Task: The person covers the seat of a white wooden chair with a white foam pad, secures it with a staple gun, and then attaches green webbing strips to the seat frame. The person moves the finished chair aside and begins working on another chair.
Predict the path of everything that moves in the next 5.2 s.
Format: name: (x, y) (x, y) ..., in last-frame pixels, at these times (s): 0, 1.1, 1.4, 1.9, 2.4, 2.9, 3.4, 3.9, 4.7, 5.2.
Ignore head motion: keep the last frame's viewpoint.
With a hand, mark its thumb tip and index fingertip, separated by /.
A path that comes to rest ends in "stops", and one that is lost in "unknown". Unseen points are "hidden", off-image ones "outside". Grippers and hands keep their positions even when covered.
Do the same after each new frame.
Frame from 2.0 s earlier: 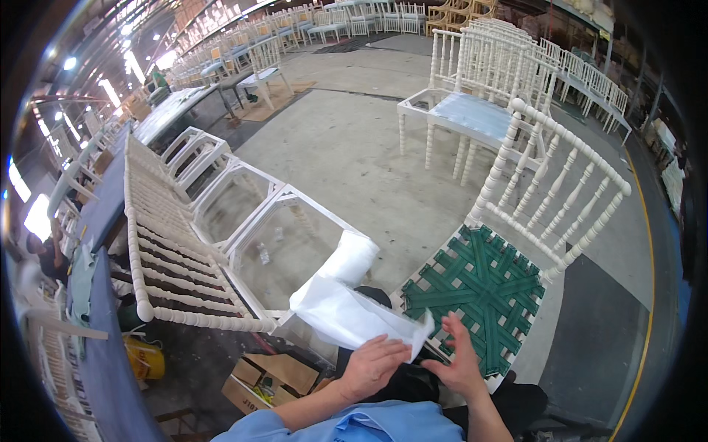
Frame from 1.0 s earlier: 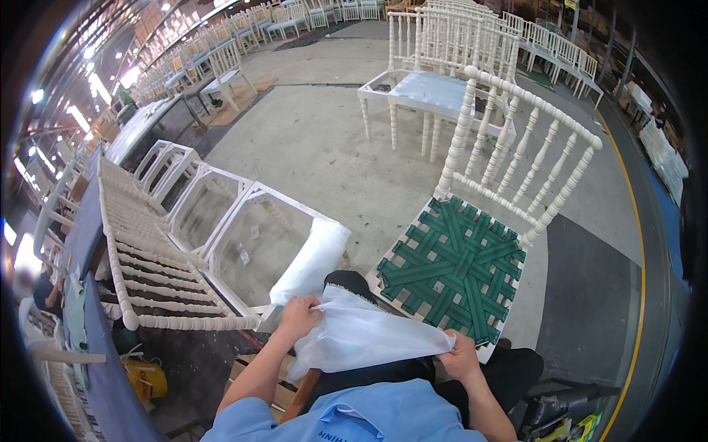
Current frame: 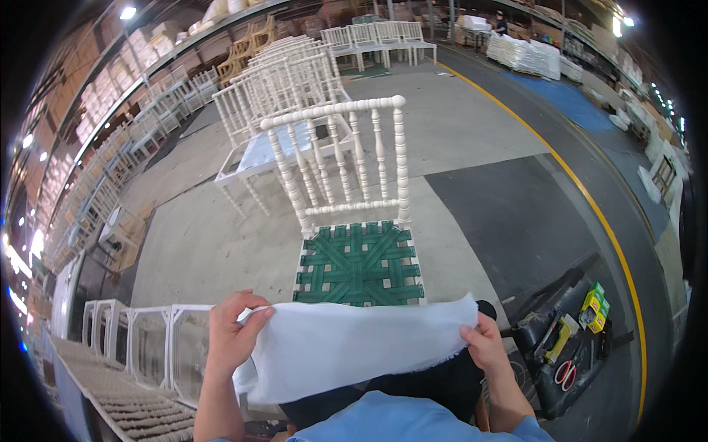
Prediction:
white fabric sheet: (354, 343) (358, 288) (354, 276) (344, 273) (345, 277) (344, 281) (355, 285) (356, 285) (360, 287) (364, 275)
left hand: (268, 312)/(265, 309) (314, 236)/(310, 234) (335, 251)/(332, 232) (370, 300)/(369, 281) (396, 316)/(400, 302) (380, 326)/(385, 308) (297, 301)/(282, 296) (299, 303)/(294, 308) (297, 304)/(299, 314) (301, 293)/(299, 302)
right hand: (460, 330)/(455, 320) (408, 251)/(414, 251) (405, 250)/(412, 250) (401, 286)/(403, 298) (392, 292)/(393, 288) (395, 309)/(406, 308) (418, 314)/(423, 317) (411, 317)/(414, 320) (422, 324)/(430, 322) (421, 306)/(426, 300)

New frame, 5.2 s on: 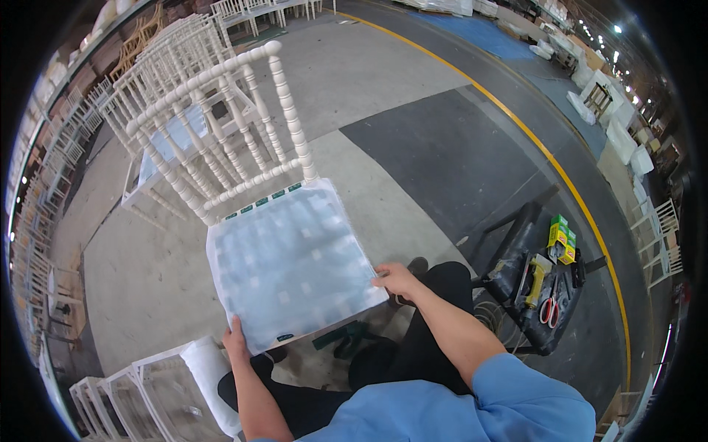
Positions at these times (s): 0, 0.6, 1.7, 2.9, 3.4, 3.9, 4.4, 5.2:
yellow pneumatic staple gun: (534, 278) (534, 278) (532, 275) (406, 276) (396, 281) (405, 259) (389, 247) (381, 240)
left hand: (234, 309)/(237, 316) (368, 292)/(364, 265) (369, 298)/(367, 277) (376, 288)/(365, 264) (376, 289)/(366, 264) (359, 252)/(349, 231) (350, 249)/(339, 229) (340, 228)/(330, 209)
right hand: (369, 282)/(371, 272) (361, 273)/(365, 261) (526, 280)/(532, 278) (417, 289)/(389, 271) (407, 293)/(381, 277) (414, 276)/(391, 252) (398, 265)/(374, 243) (389, 257)/(366, 238)

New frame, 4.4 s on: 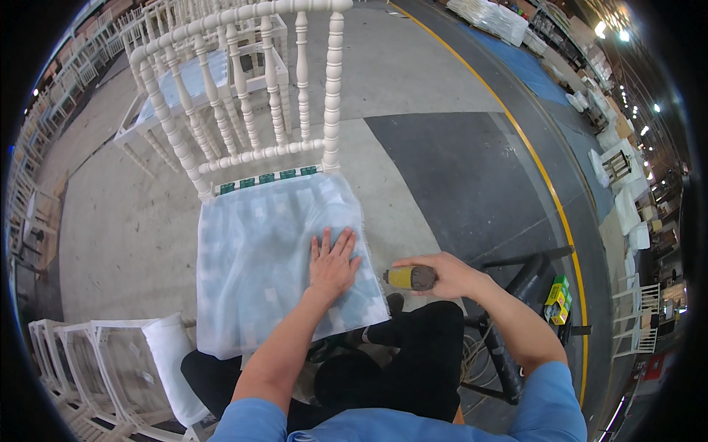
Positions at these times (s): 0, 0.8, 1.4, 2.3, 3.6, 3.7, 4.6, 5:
yellow pneumatic staple gun: (414, 277) (405, 265) (395, 240) (372, 202) (365, 173) (361, 172) stops
left hand: (359, 258)/(352, 231) (354, 232)/(349, 207) (348, 224)/(342, 201) (343, 209)/(342, 188) (336, 195)/(333, 177) (334, 195)/(331, 177) (334, 196)/(336, 181) (337, 195)/(338, 179)
right hand: (413, 295)/(394, 264) (405, 283)/(385, 255) (399, 260)/(376, 232) (380, 223)/(356, 201) (362, 191)/(364, 183) (360, 189)/(362, 181) (353, 184)/(358, 179) (351, 184)/(357, 178)

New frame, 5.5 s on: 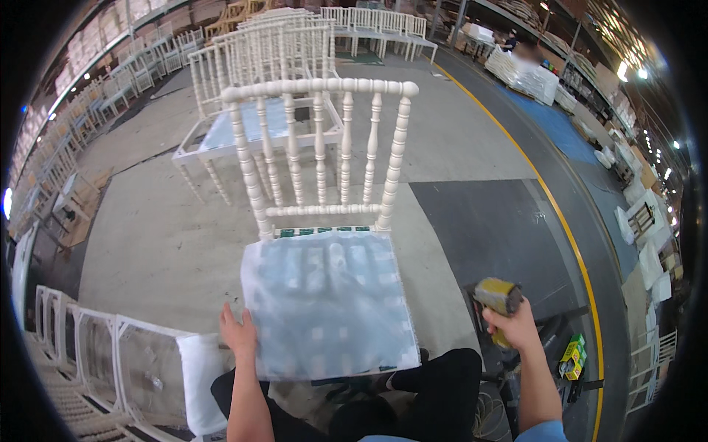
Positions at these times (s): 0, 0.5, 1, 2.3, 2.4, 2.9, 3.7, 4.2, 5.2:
white fabric sheet: (329, 304) (325, 303) (338, 299) (339, 293) (333, 292) (333, 289) (340, 290) (346, 289) (329, 293)
white wooden chair with green webbing: (325, 240) (320, 240) (294, 245) (296, 245) (290, 246) stops
yellow pneumatic staple gun: (498, 304) (518, 412) (512, 414) (459, 288) (450, 284) (441, 294) (423, 314) (405, 334) (370, 372)
left hand: (244, 310)/(227, 302) (247, 325)/(254, 334) (303, 350)/(310, 355) (325, 380)/(326, 378) (322, 381)/(324, 379) (323, 376)/(327, 376) (328, 376)/(331, 375) (328, 374)/(332, 372) (334, 373)/(334, 373)
right hand: (483, 312)/(487, 288) (499, 398)/(508, 368) (493, 409)/(501, 384) (442, 288)/(448, 289) (434, 285)/(442, 287) (426, 300)/(431, 298) (409, 319)/(418, 315) (391, 339)/(400, 333) (359, 379)/(369, 369)

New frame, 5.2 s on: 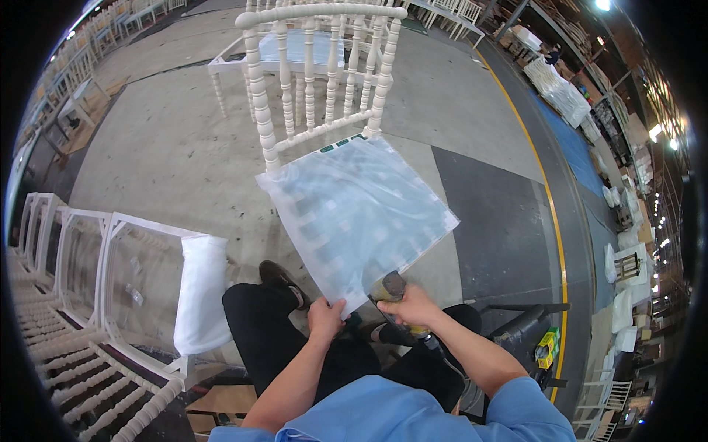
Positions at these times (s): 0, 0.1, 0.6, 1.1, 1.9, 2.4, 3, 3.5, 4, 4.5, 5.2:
white fabric sheet: (356, 218) (356, 218) (357, 213) (356, 210) (363, 213) (349, 221) (359, 225) (359, 217) (360, 217) (356, 216) (367, 202)
white wooden chair with green webbing: (329, 161) (328, 161) (341, 162) (340, 156) (338, 155) (310, 176) (309, 198) (299, 195) stops
yellow pneumatic staple gun: (394, 296) (394, 296) (532, 295) (510, 354) (523, 361) stops
left hand: (343, 299)/(341, 300) (344, 299)/(340, 300) (328, 292)/(327, 292) (317, 287)/(317, 287) (308, 207)/(313, 212) (301, 250)/(311, 251) (308, 290)/(311, 304) (283, 244)/(281, 262) (286, 257)/(280, 269) (279, 249)/(277, 265) (275, 218)/(283, 216)
right hand: (376, 305)/(383, 299) (375, 304)/(384, 299) (518, 290)/(517, 289) (515, 343)/(506, 345) (396, 282)/(400, 277) (390, 268)/(390, 267) (421, 275)/(416, 287) (416, 278)/(416, 289) (418, 278)/(428, 275) (415, 278)/(423, 272) (413, 261)/(416, 261)

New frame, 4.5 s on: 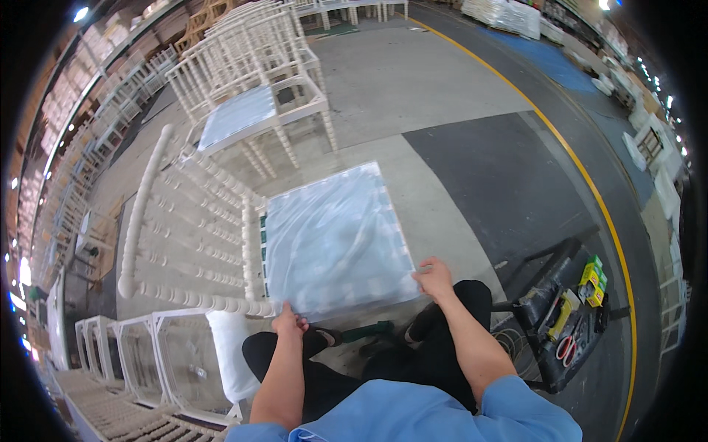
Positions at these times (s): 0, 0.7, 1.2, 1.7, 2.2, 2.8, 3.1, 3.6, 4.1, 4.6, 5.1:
white fabric sheet: (335, 243) (335, 228) (336, 236) stops
left hand: (285, 296)/(291, 309) (264, 275)/(272, 270) (272, 297)/(280, 290) (276, 308)/(282, 298) (285, 310)/(304, 315) (279, 302)/(284, 309) (281, 311)/(284, 315) (403, 286)/(403, 277) (401, 286)/(402, 282) stops
right hand: (413, 275)/(420, 266) (404, 261)/(409, 259) (407, 276)/(420, 264) (409, 281)/(421, 266) (411, 282)/(423, 266) (411, 282)/(423, 266) (411, 282)/(423, 267) (409, 280)/(422, 264) (417, 288)/(413, 276) stops

